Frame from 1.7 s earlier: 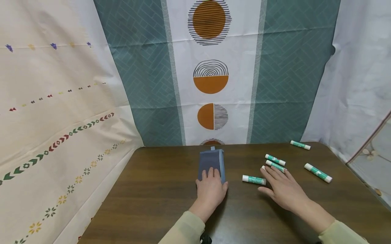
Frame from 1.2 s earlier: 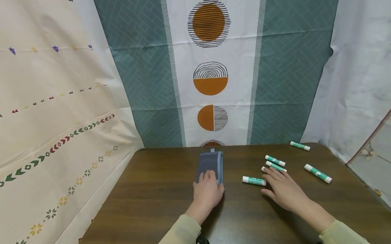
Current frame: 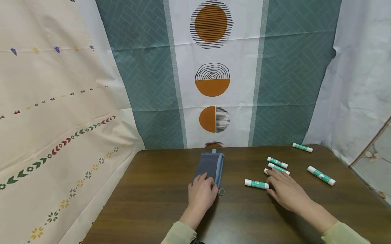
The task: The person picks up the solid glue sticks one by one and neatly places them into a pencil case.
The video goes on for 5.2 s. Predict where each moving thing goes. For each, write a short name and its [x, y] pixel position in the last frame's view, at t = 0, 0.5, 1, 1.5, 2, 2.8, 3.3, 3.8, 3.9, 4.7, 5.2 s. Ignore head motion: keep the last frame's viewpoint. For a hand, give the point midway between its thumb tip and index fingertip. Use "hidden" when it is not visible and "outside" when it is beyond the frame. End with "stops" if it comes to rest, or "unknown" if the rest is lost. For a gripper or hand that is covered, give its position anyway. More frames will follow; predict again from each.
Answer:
green and white glue stick: [257, 184] [257, 185] [253, 184] [246, 181] [239, 178] [229, 175] [227, 173] [221, 173] [221, 173] [214, 177] [212, 177]
right hand: [266, 189] [266, 191] [262, 187] [255, 185] [248, 182] [236, 178] [235, 176] [229, 176] [229, 176] [219, 179] [217, 180]

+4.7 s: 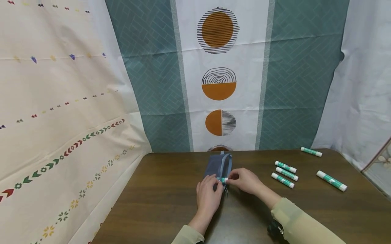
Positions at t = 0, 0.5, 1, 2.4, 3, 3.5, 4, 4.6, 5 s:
right hand: [226, 182] [223, 183] [222, 183] [221, 184] [222, 185] [226, 182] [239, 174] [260, 174] [271, 176]

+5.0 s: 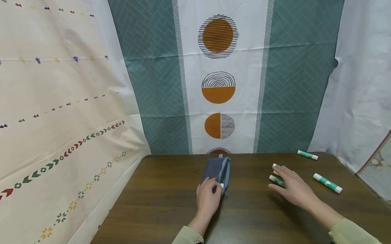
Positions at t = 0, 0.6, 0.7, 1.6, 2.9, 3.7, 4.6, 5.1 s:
right hand: [269, 177] [283, 182] [284, 183] [287, 188] [288, 191] [288, 191] [287, 189] [286, 188]

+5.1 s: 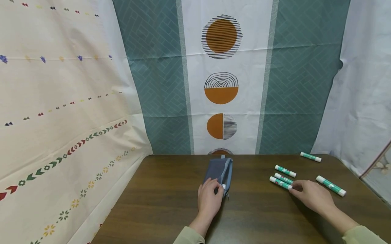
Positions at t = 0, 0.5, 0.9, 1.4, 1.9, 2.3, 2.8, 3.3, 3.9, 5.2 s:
green and white glue stick: [280, 183] [277, 180] [271, 178] [262, 173] [249, 173] [237, 176] [228, 179] [223, 181] [220, 181] hidden
right hand: [289, 190] [284, 185] [279, 183] [269, 180] [256, 179] [244, 180] [234, 182] [229, 183] [224, 184] [222, 185]

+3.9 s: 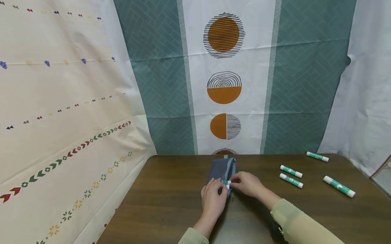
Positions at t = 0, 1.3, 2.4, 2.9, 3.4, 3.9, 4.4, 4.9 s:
right hand: [228, 184] [226, 185] [229, 183] [241, 180] [254, 173] [269, 173] [281, 175] [290, 178]

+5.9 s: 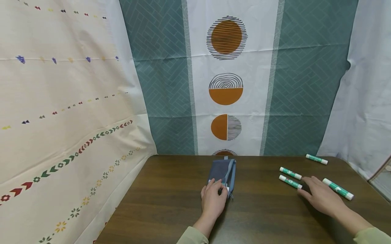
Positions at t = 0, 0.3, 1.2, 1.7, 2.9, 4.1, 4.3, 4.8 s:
green and white glue stick: [291, 182] [291, 182] [291, 182] [291, 182] [292, 182] [274, 168] [270, 167] [258, 168]
right hand: [299, 185] [299, 187] [300, 189] [299, 189] [301, 189] [282, 173] [278, 172] [266, 173]

